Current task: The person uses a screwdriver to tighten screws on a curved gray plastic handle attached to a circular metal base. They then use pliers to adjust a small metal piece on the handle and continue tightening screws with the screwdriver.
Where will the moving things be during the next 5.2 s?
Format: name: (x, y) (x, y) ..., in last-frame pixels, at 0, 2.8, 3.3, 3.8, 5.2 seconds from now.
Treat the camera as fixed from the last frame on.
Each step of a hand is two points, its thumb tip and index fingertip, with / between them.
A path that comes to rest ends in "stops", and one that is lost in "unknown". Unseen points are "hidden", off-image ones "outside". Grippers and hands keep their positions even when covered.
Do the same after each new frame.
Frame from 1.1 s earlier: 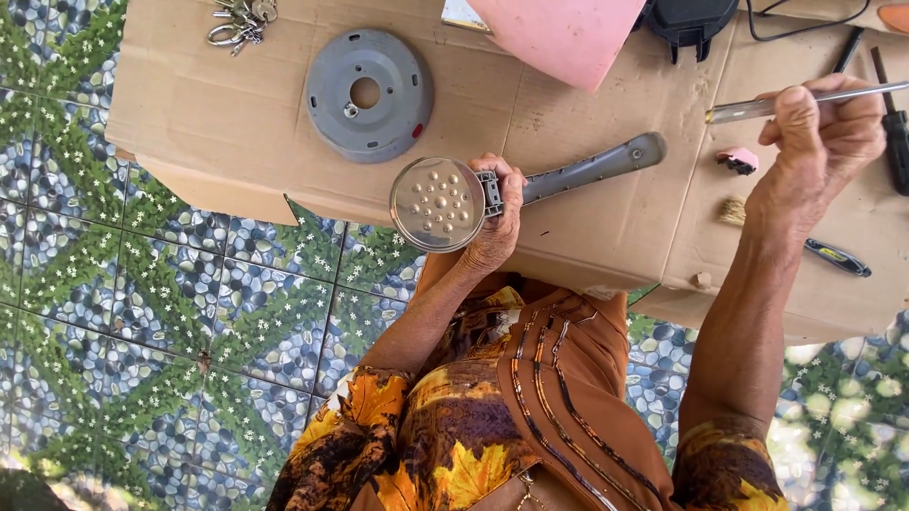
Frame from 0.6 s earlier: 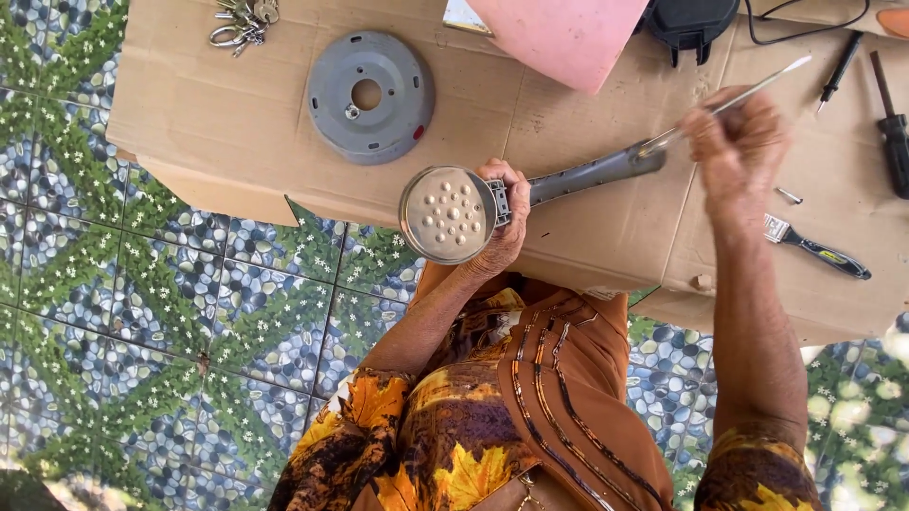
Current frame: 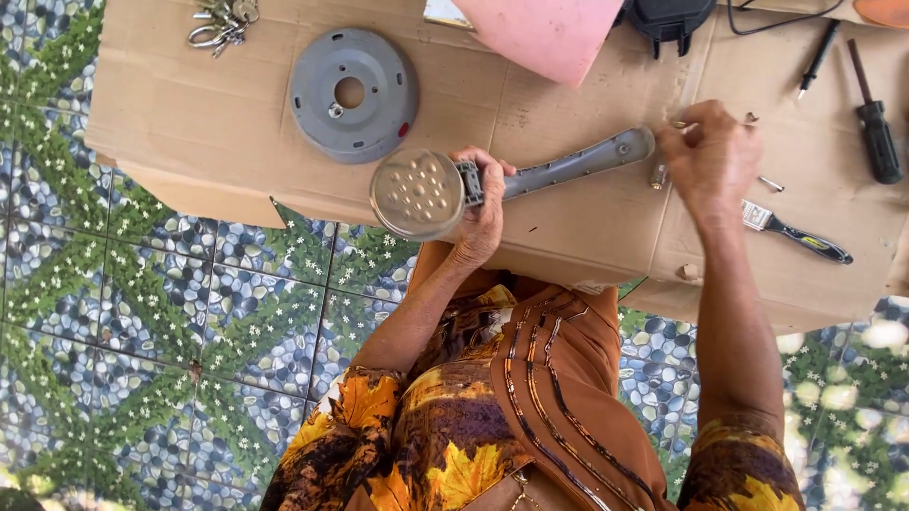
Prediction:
curved gray plastic kettle handle with round metal lid: (537, 177) (657, 72) (637, 68) (621, 56) (586, 84)
clear-handled tester screwdriver: (665, 153) (628, 138) stops
red-handled pliers: hidden hidden hidden (848, 237) (685, 212)
left hand: (495, 165)/(483, 150) (631, 70)/(642, 55) (621, 76)/(634, 31) (612, 61)/(619, 11) (547, 86)/(558, 80)

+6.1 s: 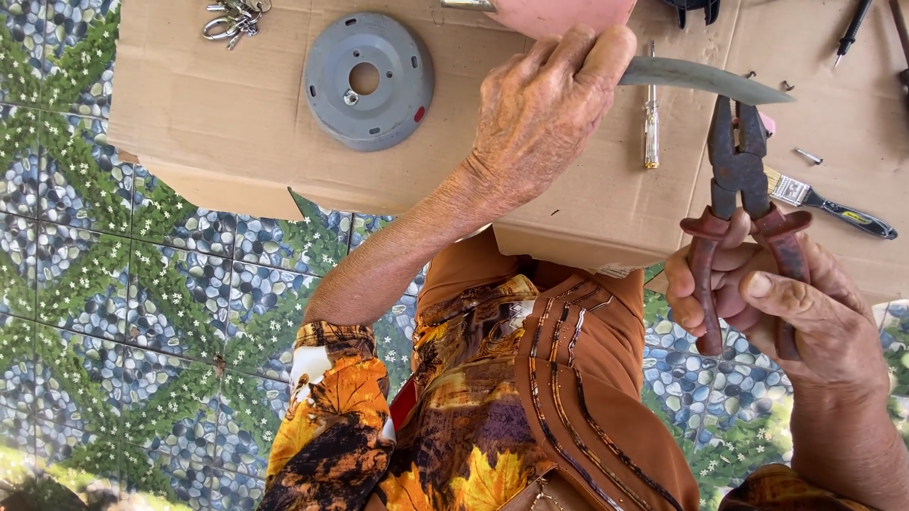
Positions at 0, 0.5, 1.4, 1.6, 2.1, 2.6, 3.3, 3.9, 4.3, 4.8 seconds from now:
curved gray plastic kettle handle with round metal lid: (625, 71) (631, 75) (608, 96) (611, 97) (609, 101) (620, 99) (593, 89) (605, 97) (603, 104) (600, 111)
red-handled pliers: (740, 206) (738, 203) (717, 200) (719, 201) (723, 190) (741, 166) (711, 192) (712, 223) (694, 227) (694, 231)
left hand: (582, 53)/(600, 64) (574, 56)/(603, 67) (640, 118)/(612, 86) (642, 115)/(611, 91) (641, 118)/(605, 91) (652, 114)/(614, 84) (625, 97)/(606, 80) (605, 107)/(620, 126) (606, 111)/(615, 134) (608, 120)/(618, 131)
right hand: (750, 280)/(700, 235) (735, 275)/(693, 255) (734, 272)/(724, 279) (731, 268)/(720, 264) (721, 258)/(725, 223) (720, 214)/(743, 183) (735, 268)/(709, 224) (746, 310)/(699, 275) (728, 311)/(672, 270) (725, 309)/(681, 276)

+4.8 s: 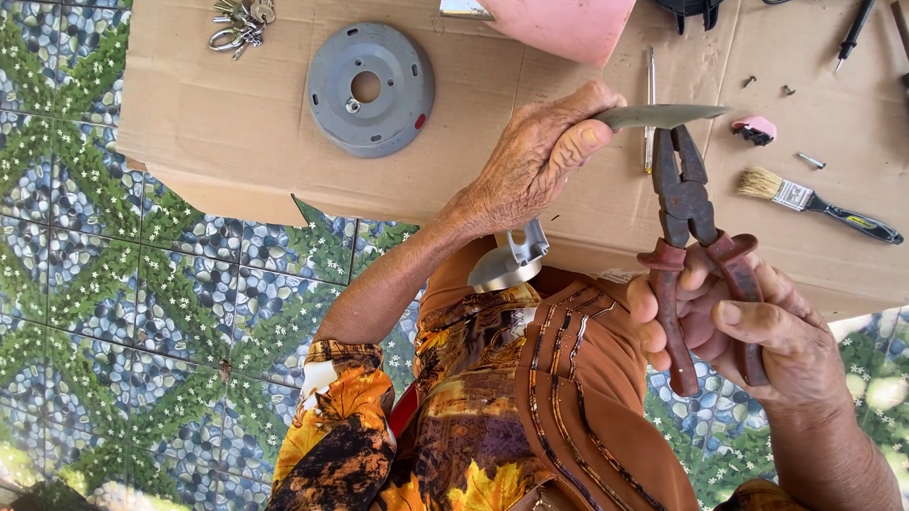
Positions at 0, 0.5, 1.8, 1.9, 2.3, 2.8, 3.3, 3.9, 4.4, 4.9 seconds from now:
curved gray plastic kettle handle with round metal lid: (596, 119) (589, 137) (598, 111) (603, 117) (603, 114) (601, 114) (595, 130) (582, 188) (560, 274) (571, 275)
red-handled pliers: (692, 238) (696, 259) (734, 201) (733, 212) (737, 227) (691, 239) (689, 246) (687, 275) (700, 276) (651, 315)
left hand: (604, 129)/(616, 139) (603, 150)/(597, 143) (627, 123)/(606, 123) (632, 127)/(608, 124) (625, 124)/(619, 127) (614, 129)/(631, 116) (602, 148)/(620, 129) (601, 215)/(585, 168) (611, 322)/(584, 247) (602, 303)/(573, 238)
right hand: (723, 316)/(679, 283) (716, 331)/(697, 318) (748, 276)/(740, 244) (749, 294)/(723, 253) (758, 310)/(708, 257) (714, 319)/(665, 285) (708, 321)/(682, 297) (693, 309)/(675, 294) (683, 273)/(704, 283) (664, 330)/(663, 303)

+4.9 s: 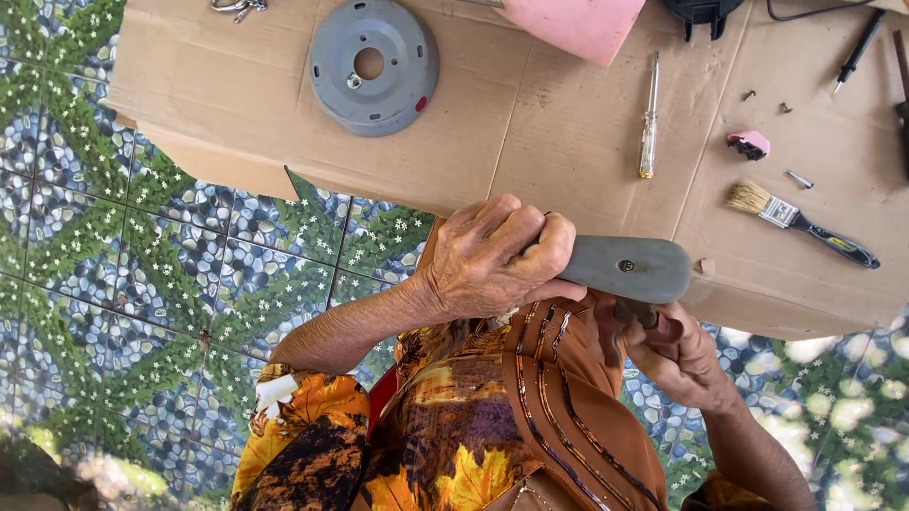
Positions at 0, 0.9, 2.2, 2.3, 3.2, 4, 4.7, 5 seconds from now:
curved gray plastic kettle handle with round metal lid: (561, 264) (538, 183) (544, 112) (545, 115) (531, 190) (582, 175) (529, 162) (525, 175)
red-handled pliers: (636, 312) (621, 273) (745, 212) (775, 206) (867, 140) (885, 125) stops
left hand: (589, 294)/(566, 227) (547, 194)/(561, 184) (547, 120)/(567, 133) (545, 119)/(570, 137) (563, 126)/(588, 175) (639, 229)/(621, 150) (579, 237)/(576, 181) (606, 216)/(620, 180)
right hand: (647, 329)/(649, 302) (635, 328)/(627, 325) (738, 288)/(724, 239) (758, 277)/(754, 239) (829, 170)/(868, 164) (802, 200)/(744, 185) (660, 213)/(650, 195) (679, 220)/(657, 206)

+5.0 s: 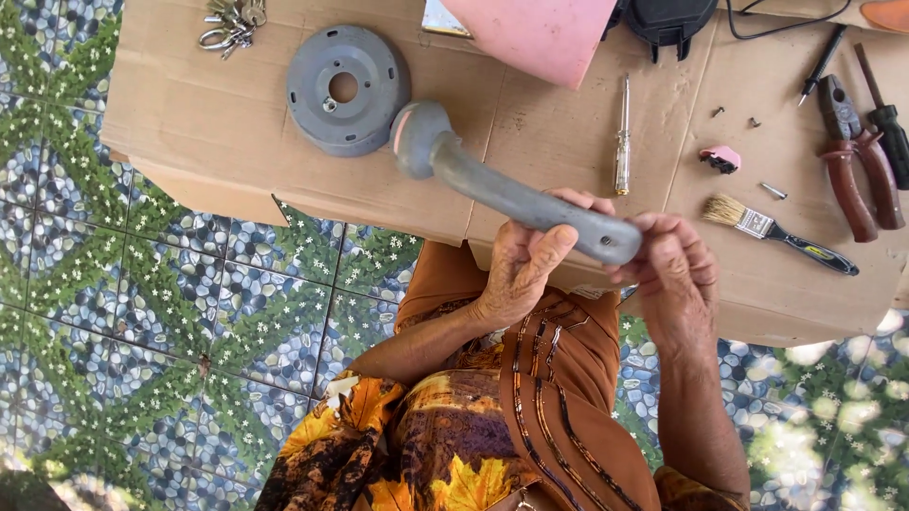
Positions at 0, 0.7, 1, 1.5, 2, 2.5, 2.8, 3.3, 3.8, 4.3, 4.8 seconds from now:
curved gray plastic kettle handle with round metal lid: (508, 196) (442, 123) (440, 114) (453, 107) (455, 108) (457, 107) (460, 104) (475, 98) (462, 96) (438, 85) (453, 67)
clear-handled tester screwdriver: (623, 136) (668, 148) (714, 207) (689, 247) (687, 244) (687, 243) (683, 240) (686, 240) (683, 228) (659, 225) (629, 245)
left hand: (585, 236)/(598, 199) (545, 160)/(556, 130) (555, 170)/(568, 136) (574, 183)/(590, 147) (573, 186)/(589, 155) (579, 189)/(589, 161) (581, 193)/(597, 165) (587, 197)/(606, 170) (580, 186)/(597, 160) (565, 172)/(578, 138) (504, 169)/(566, 152)
right hand: (660, 236)/(639, 221) (693, 177)/(699, 173) (775, 255)/(794, 234) (752, 293)/(767, 294) (751, 283)/(759, 292) (747, 276)/(757, 286) (733, 285)/(760, 266) (728, 289)/(754, 258) (715, 276)/(741, 236) (706, 269)/(710, 245) (688, 233)/(647, 227)

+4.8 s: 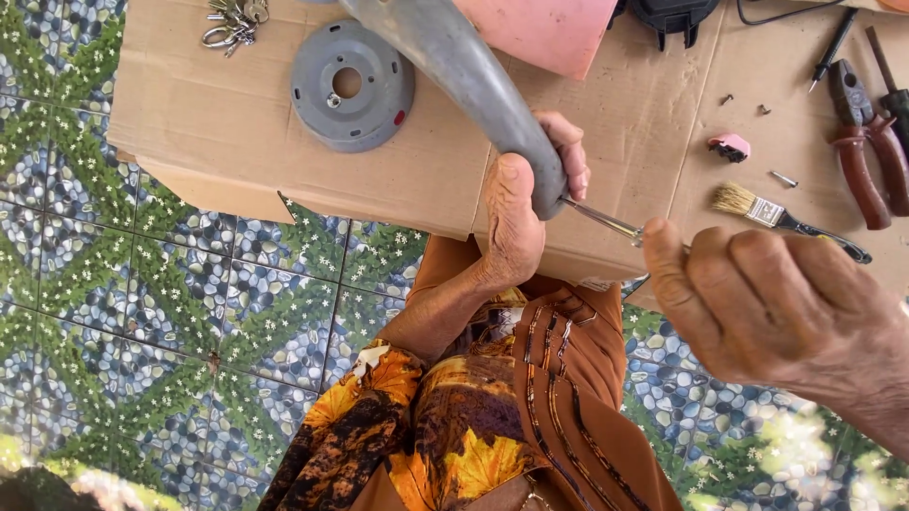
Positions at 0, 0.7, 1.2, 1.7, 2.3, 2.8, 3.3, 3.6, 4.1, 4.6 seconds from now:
curved gray plastic kettle handle with round metal lid: (457, 60) (466, 55) (442, 66) (424, 66) (434, 69) (440, 61) (408, 92) (426, 59) (475, 43) (477, 68)
clear-handled tester screwdriver: (641, 237) (629, 236) (629, 223) (616, 223) (615, 226) (606, 227) (610, 221) (604, 230) (619, 241) (631, 247)
left hand: (510, 162)/(572, 144) (518, 162)/(567, 155) (519, 178)/(565, 160) (511, 169)/(554, 151) (509, 178)/(554, 176) (508, 171)/(554, 157) (509, 187)/(547, 186) (493, 167)/(544, 156) (510, 161)/(565, 167) (524, 170)/(571, 172)
right hand: (698, 224)/(656, 218) (641, 222)/(667, 231) (640, 239)/(663, 214) (655, 225)/(653, 225) (630, 240)/(633, 256) (651, 228)/(627, 216) (628, 226)/(623, 225) (644, 239)/(632, 238) (651, 245)/(631, 243) (656, 255)/(644, 244)

